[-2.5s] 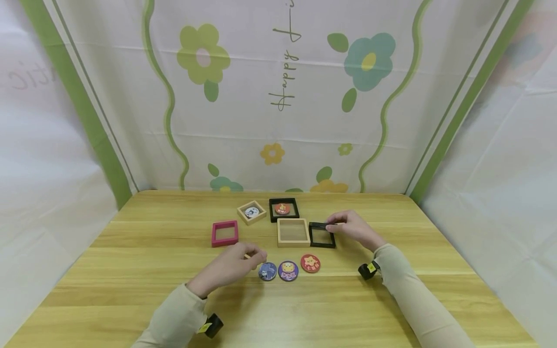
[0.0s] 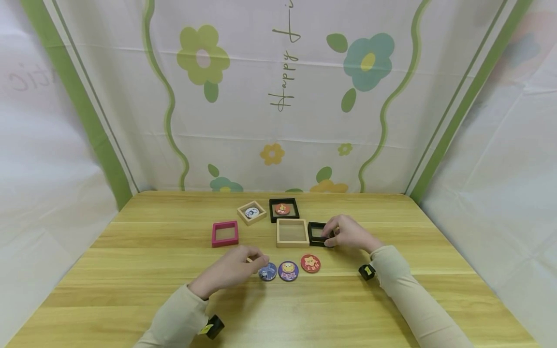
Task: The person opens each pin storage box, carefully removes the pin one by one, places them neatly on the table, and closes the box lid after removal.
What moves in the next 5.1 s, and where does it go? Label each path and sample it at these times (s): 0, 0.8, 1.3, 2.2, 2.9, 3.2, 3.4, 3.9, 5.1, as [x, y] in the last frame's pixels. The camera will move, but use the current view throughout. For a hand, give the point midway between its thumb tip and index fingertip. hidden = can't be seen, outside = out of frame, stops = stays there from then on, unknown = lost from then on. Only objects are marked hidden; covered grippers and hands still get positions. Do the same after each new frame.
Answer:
small beige pin box: [252, 212] [252, 212] [252, 212] [252, 212] [252, 212] [252, 212] [252, 212] hidden [263, 200]
white cartoon pin: [252, 213] [252, 213] [252, 213] [252, 213] [252, 213] [252, 213] [252, 213] hidden [260, 202]
left hand: [268, 265] [269, 266] [269, 267] [240, 226] [251, 208] [254, 212] [260, 211] [256, 215] [264, 204]
right hand: [325, 244] [324, 245] [325, 246] [323, 240] [321, 231] [320, 232] [320, 232] [319, 233] [317, 236]

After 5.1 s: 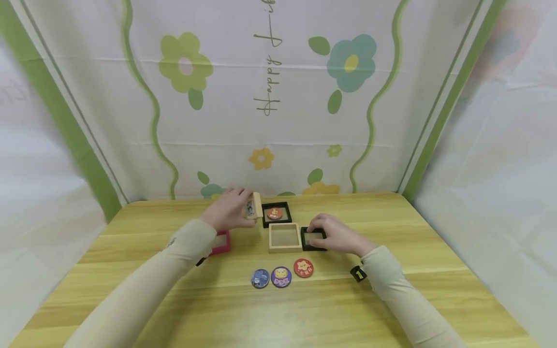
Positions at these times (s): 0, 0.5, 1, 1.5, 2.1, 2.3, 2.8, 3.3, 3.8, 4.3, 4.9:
small beige pin box: [252, 206] [274, 210] [280, 212] [284, 219] [292, 229] [292, 229] [290, 232] [290, 234] [291, 235] [291, 234] [282, 234]
white cartoon pin: [250, 208] hidden hidden hidden hidden [290, 231] [288, 233] [288, 235] [289, 236] [288, 235] [281, 234]
left hand: [254, 210] [277, 213] [287, 216] [289, 221] [294, 227] [295, 230] [294, 234] [292, 235] [296, 238] [295, 237] [289, 233]
right hand: [309, 240] [306, 237] [296, 231] [296, 232] [299, 239] [300, 241] [299, 245] [299, 248] [301, 250] [302, 249] [292, 245]

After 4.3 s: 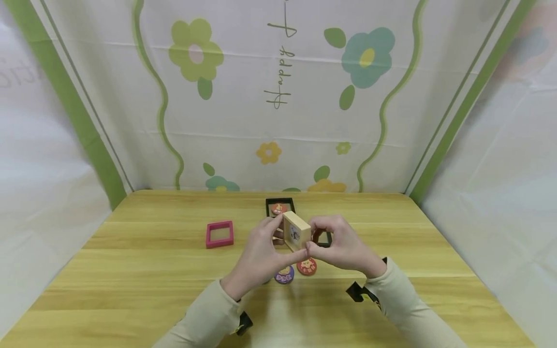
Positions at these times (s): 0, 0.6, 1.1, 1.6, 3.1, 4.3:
small beige pin box: [297, 232] [288, 231] [280, 235] [283, 231] [282, 227] [272, 233]
white cartoon pin: [294, 233] [287, 231] [280, 236] [282, 230] [280, 224] [273, 241]
left hand: [301, 234] [295, 231] [286, 236] [287, 230] [282, 219] [269, 213]
right hand: [308, 247] [298, 242] [287, 235] [291, 232] [292, 229] [283, 249]

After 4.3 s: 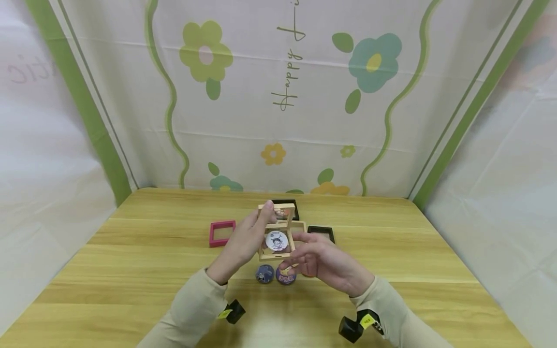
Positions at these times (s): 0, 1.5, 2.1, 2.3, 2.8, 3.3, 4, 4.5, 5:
small beige pin box: [276, 233] [281, 237] [285, 241] [285, 241] [286, 241] [284, 240] [283, 238] [284, 240] [281, 236]
white cartoon pin: [277, 241] [281, 245] [283, 250] [284, 251] [285, 252] [286, 251] [288, 249] [293, 247] [317, 241]
left hand: [274, 213] [278, 217] [284, 220] [284, 220] [284, 221] [283, 221] [280, 219] [282, 221] [278, 216]
right hand: [286, 249] [289, 240] [284, 251] [284, 251] [286, 251] [289, 248] [292, 246] [297, 244] [321, 240]

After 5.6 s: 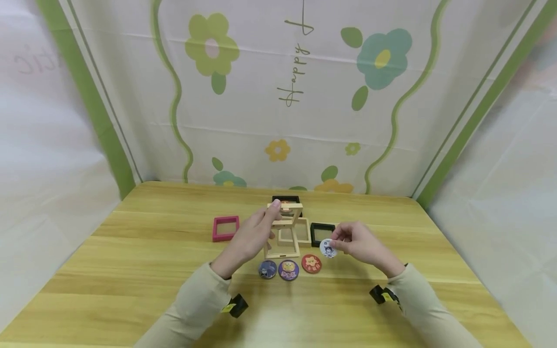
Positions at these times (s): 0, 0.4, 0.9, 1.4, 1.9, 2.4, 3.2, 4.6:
small beige pin box: [283, 231] [284, 232] [284, 232] [284, 233] [284, 233] [283, 232] [253, 217] [249, 204]
white cartoon pin: [329, 248] [332, 257] [328, 264] [328, 267] stops
left hand: [281, 211] [282, 212] [282, 213] [282, 213] [282, 212] [282, 211] [252, 200] [249, 188]
right hand: [333, 247] [334, 256] [332, 263] [331, 266] [331, 267] [332, 264] [334, 259] [337, 257]

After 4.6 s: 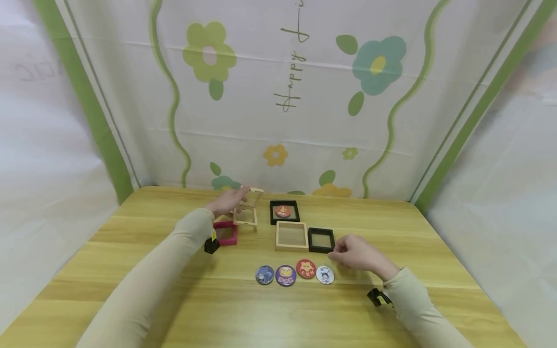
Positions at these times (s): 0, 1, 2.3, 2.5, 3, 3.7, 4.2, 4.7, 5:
left hand: [247, 193] [251, 193] [249, 211] [249, 214] [249, 218] stops

